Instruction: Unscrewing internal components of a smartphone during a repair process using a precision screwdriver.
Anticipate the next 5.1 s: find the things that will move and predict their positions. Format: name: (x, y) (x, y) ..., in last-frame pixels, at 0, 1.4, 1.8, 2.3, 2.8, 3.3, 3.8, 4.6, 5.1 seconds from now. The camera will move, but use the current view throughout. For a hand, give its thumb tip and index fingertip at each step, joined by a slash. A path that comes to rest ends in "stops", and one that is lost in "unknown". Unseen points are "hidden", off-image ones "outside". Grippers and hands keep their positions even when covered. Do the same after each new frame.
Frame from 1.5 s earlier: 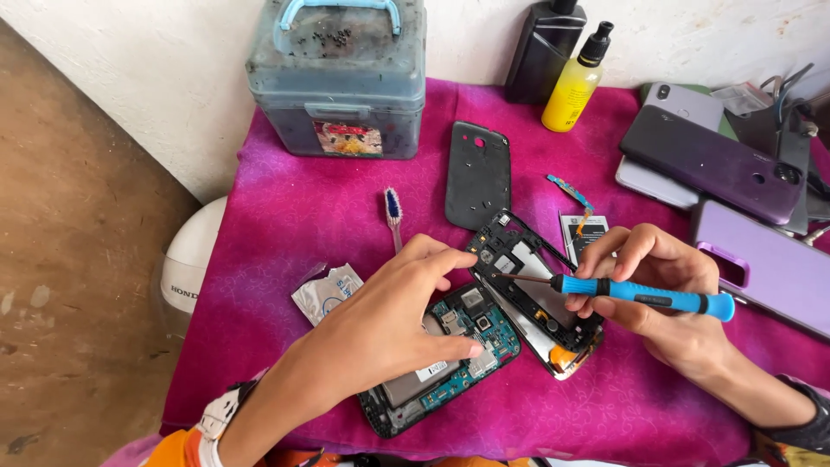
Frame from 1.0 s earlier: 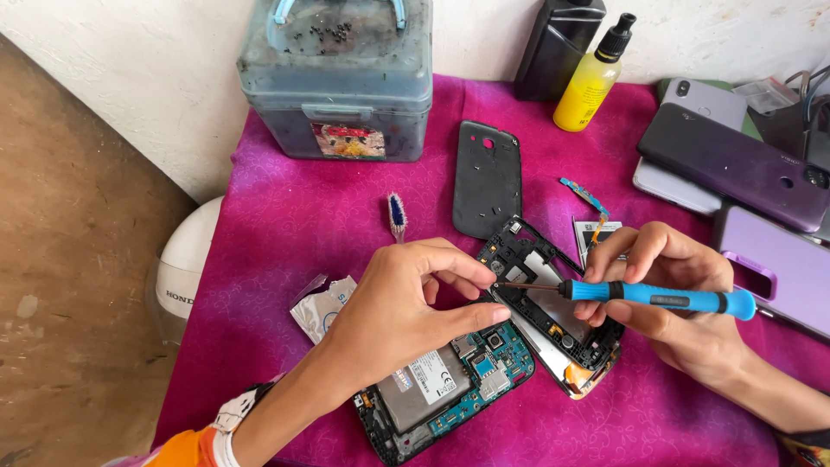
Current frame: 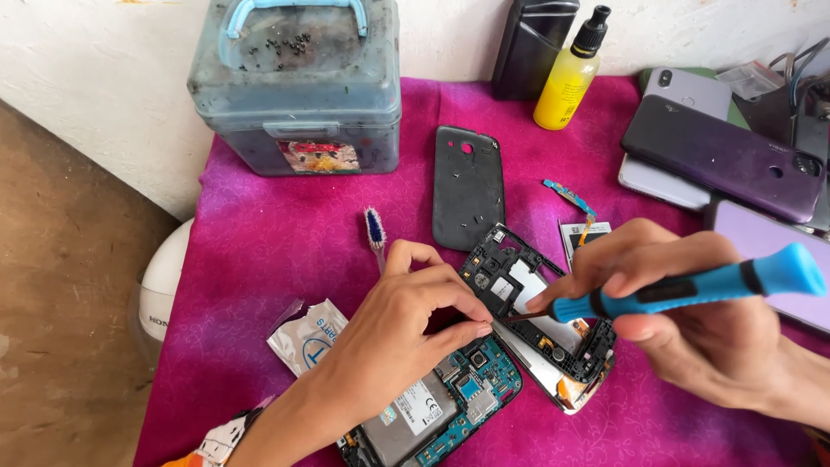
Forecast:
blue precision screwdriver: (674, 292) (608, 299) (627, 286) (613, 297) (593, 306) (610, 272) (611, 277) (601, 267) (669, 266)
left hand: (489, 335)/(489, 322) (494, 331)/(488, 320) (492, 331)/(487, 321) (490, 334)/(483, 326) (486, 330)/(478, 320) (489, 327)/(482, 316) (488, 335)/(486, 301) (467, 389)/(431, 312) (466, 375)/(438, 331)
right hand: (641, 328)/(619, 291) (551, 350)/(518, 257) (572, 333)/(533, 247) (558, 350)/(521, 252) (525, 370)/(521, 302) (539, 333)/(552, 274) (538, 332)/(548, 272) (542, 312)/(544, 270) (606, 300)/(602, 263)

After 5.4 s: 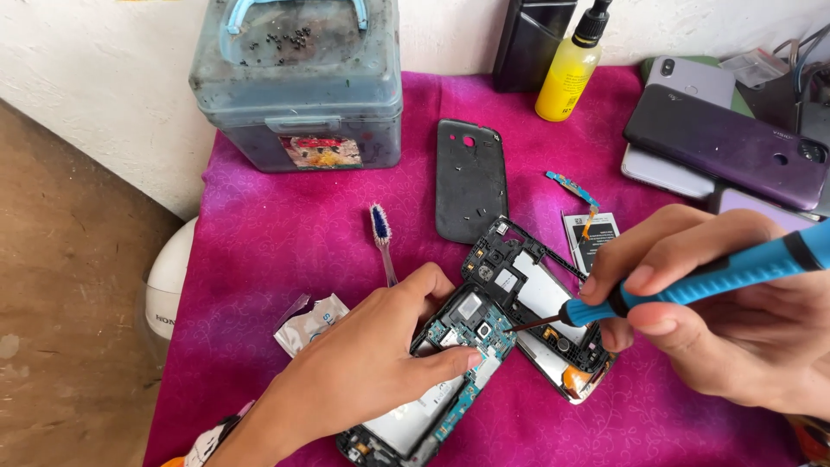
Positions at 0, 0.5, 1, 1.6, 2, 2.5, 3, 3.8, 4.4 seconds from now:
blue precision screwdriver: (687, 285) (684, 315) (676, 331) (674, 338) (671, 344) (670, 347) (668, 342) (667, 327) (642, 375)
left hand: (474, 357)/(453, 324) (494, 374)/(503, 330) (491, 372)/(500, 333) (491, 372)/(502, 331) (491, 372)/(500, 333) (493, 371)/(501, 330) (494, 369)/(507, 326) stops
right hand: (653, 317)/(646, 284) (688, 342)/(688, 308) (668, 362)/(672, 324) (658, 367)/(660, 331) (658, 372)/(667, 338) (648, 377)/(647, 345) (672, 381)/(618, 338) (662, 346)/(614, 316) (695, 425)/(668, 410)

